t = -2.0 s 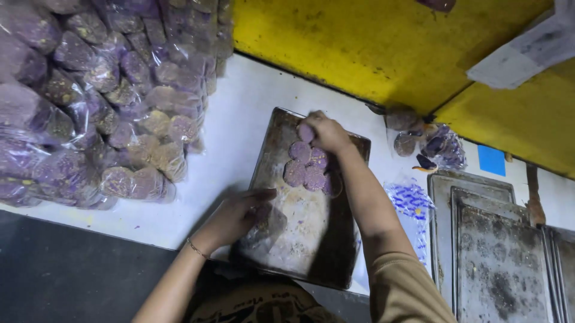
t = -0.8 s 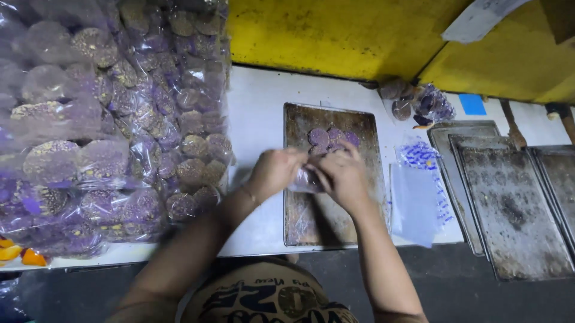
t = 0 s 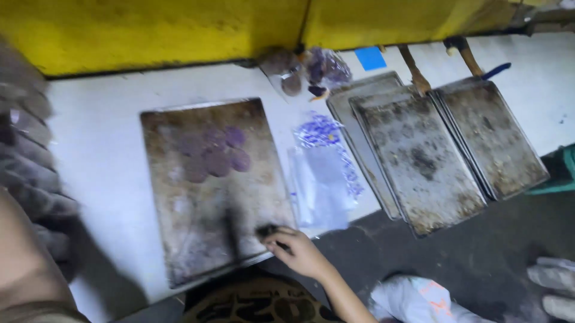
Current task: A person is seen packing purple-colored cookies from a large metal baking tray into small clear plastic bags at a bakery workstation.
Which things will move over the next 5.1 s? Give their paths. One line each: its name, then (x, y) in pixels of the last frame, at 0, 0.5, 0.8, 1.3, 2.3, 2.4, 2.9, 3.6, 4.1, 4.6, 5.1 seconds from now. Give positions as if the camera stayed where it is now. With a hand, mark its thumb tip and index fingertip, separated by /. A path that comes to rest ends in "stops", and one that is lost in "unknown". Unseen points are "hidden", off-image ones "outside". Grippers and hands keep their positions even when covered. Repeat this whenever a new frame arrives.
clear plastic cookie bag: hidden (328, 208) (303, 199) (196, 254) (209, 252) (208, 253) (209, 252) (202, 262) stops
round bright purple cookie: (234, 136) (234, 136) (234, 136) (234, 136) (216, 142) (211, 160) (209, 159) (226, 151) stops
round purple cookie: (195, 169) (195, 169) (195, 169) (195, 169) (195, 169) (195, 169) (195, 169) (195, 169) (195, 169) (195, 169) (210, 159)
round purple cookie: (217, 162) (217, 162) (217, 162) (217, 162) (217, 162) (217, 162) (217, 162) (213, 165) (206, 169) (206, 199) (214, 199)
round purple cookie: (239, 160) (239, 160) (239, 160) (233, 159) (211, 183) (211, 183) (211, 183) (211, 183) (211, 183) (211, 183) hidden
left hand: (56, 85)/(55, 94) (318, 192)/(322, 188) (296, 175)/(296, 175) (149, 255)/(160, 245) (185, 250)/(183, 232) (186, 247)/(184, 234) (183, 242)/(184, 233) (176, 249)/(182, 238) (176, 244)/(184, 236) stops
right hand: (269, 245)/(263, 245) (337, 195)/(339, 190) (301, 175)/(298, 173) (216, 158)/(235, 144) (220, 150)/(219, 135) (216, 170)/(212, 150) (210, 177)/(212, 150) (202, 183)/(198, 151) (206, 188)/(204, 166) (191, 209)/(195, 189) (201, 170)/(200, 156)

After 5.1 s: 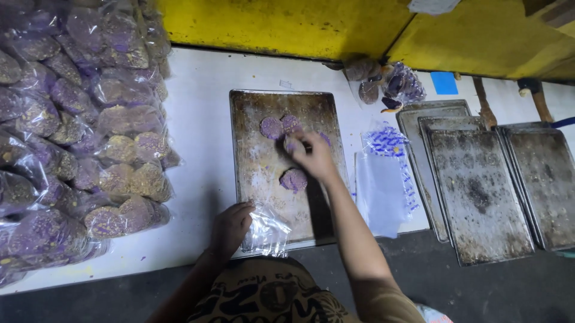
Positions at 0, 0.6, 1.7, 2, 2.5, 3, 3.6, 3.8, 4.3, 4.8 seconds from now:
large browned baking tray: (287, 169) (287, 169) (287, 169) (287, 169) (287, 169) (287, 169) (286, 162) (290, 176) (291, 207) (444, 226)
clear plastic cookie bag: (265, 232) (281, 227) (272, 192) (278, 194) (258, 171) (246, 165) (61, 38) (102, 49) hidden hidden
round purple cookie: (271, 128) (271, 128) (271, 128) (253, 119) (276, 150) hidden hidden hidden hidden hidden
round purple cookie: (290, 125) (290, 125) (290, 125) (267, 126) (283, 122) hidden hidden hidden hidden hidden
round purple cookie: (293, 144) (323, 131) hidden hidden hidden hidden hidden hidden hidden hidden
left hand: (248, 210)/(256, 207) (258, 217)/(271, 211) (305, 195)/(306, 182) (273, 201)/(272, 173) (253, 181)/(260, 150) (223, 152)/(235, 146) (89, 42)/(90, 44) (98, 52)/(79, 17) (232, 202)/(233, 194) (400, 216)/(396, 205)
right hand: (289, 151)/(290, 139) (320, 142)/(336, 120) (287, 204)/(283, 202) (280, 161)/(259, 140) (273, 151)/(285, 110) (257, 166)/(266, 163) (277, 246)/(284, 227) (285, 260)/(290, 239) (311, 265)/(313, 258) (469, 283)/(474, 282)

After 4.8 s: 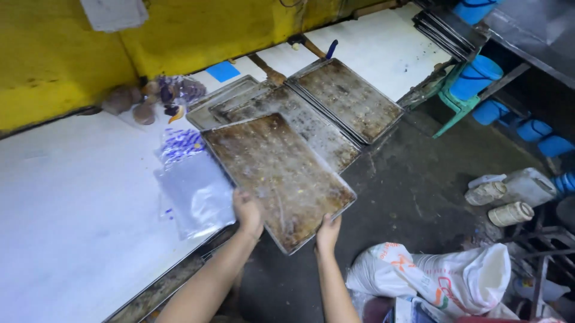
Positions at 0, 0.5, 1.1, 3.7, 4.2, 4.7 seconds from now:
large browned baking tray: (279, 179) (280, 149) (285, 144) (331, 85) stops
stack of stained baking trays: (301, 126) (301, 126) (280, 144) (318, 93) stops
left hand: (248, 196)/(240, 190) (227, 86)/(217, 90) (251, 92)/(243, 106) unknown
right hand: (327, 210)/(335, 207) (322, 165)/(333, 163) (322, 173)/(322, 183) unknown

